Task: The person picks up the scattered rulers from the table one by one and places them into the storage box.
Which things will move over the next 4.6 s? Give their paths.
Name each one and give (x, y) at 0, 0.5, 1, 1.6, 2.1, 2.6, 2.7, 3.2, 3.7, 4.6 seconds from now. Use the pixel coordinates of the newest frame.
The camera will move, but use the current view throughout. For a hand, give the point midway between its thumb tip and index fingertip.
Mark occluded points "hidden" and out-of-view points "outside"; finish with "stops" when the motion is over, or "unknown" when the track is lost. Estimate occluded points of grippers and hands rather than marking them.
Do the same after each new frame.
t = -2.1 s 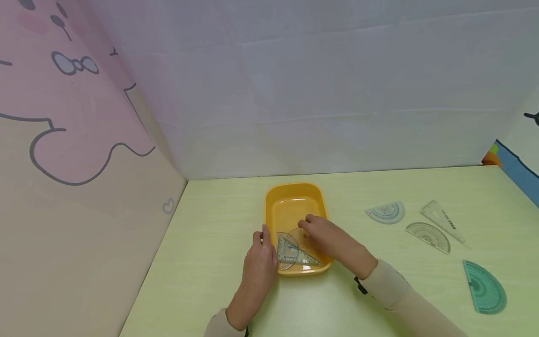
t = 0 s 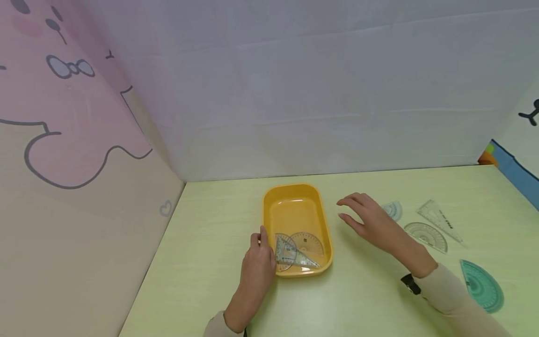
clear blue-marked protractor: (392, 211) (392, 211) (392, 211) (382, 214) (381, 214) (381, 213) (380, 213) (383, 213) stops
right hand: (338, 212) (353, 208) (368, 211) (377, 215) (377, 216) (380, 216) (380, 216) (381, 214) stops

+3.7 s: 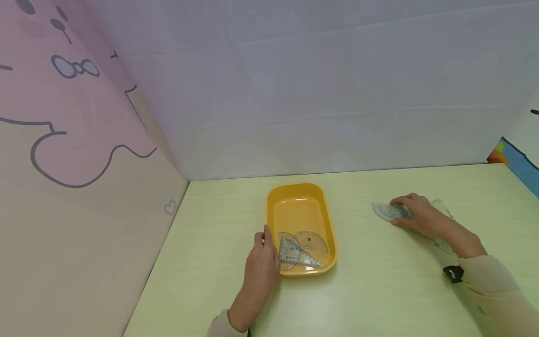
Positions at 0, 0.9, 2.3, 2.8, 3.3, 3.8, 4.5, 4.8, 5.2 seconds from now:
clear blue-marked protractor: (391, 212) (392, 212) (387, 211) (380, 209) (366, 205) (353, 203) (328, 205) (321, 208) (313, 209)
right hand: (390, 213) (389, 212) (388, 205) (381, 200) (367, 197) (353, 197) (332, 198) (326, 201) (318, 201)

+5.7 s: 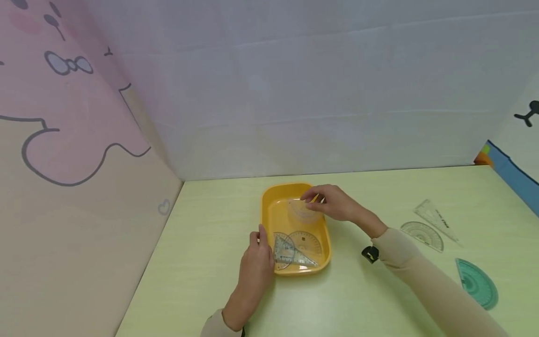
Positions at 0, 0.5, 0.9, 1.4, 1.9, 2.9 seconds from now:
clear blue-marked protractor: (303, 211) (298, 217) (296, 221) (296, 223) stops
right hand: (303, 203) (296, 210) (293, 214) (294, 216) (294, 220) (297, 220)

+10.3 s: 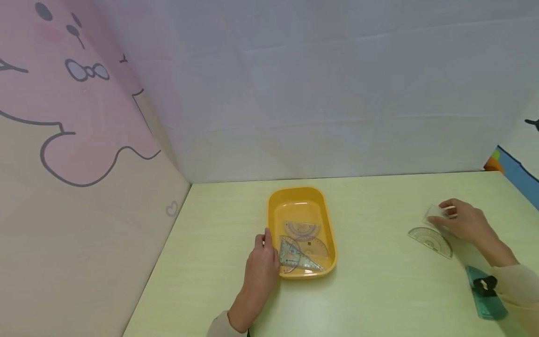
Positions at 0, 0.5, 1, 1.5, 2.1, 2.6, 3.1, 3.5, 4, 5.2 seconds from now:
clear triangle ruler with black lettering: (439, 216) (439, 220) (436, 219) (427, 215) (412, 208) (399, 204) (384, 201) (372, 199) (358, 197) (327, 203)
right hand: (436, 212) (440, 211) (435, 208) (428, 202) (411, 196) (394, 191) (380, 188) (368, 187) (353, 187) (323, 192)

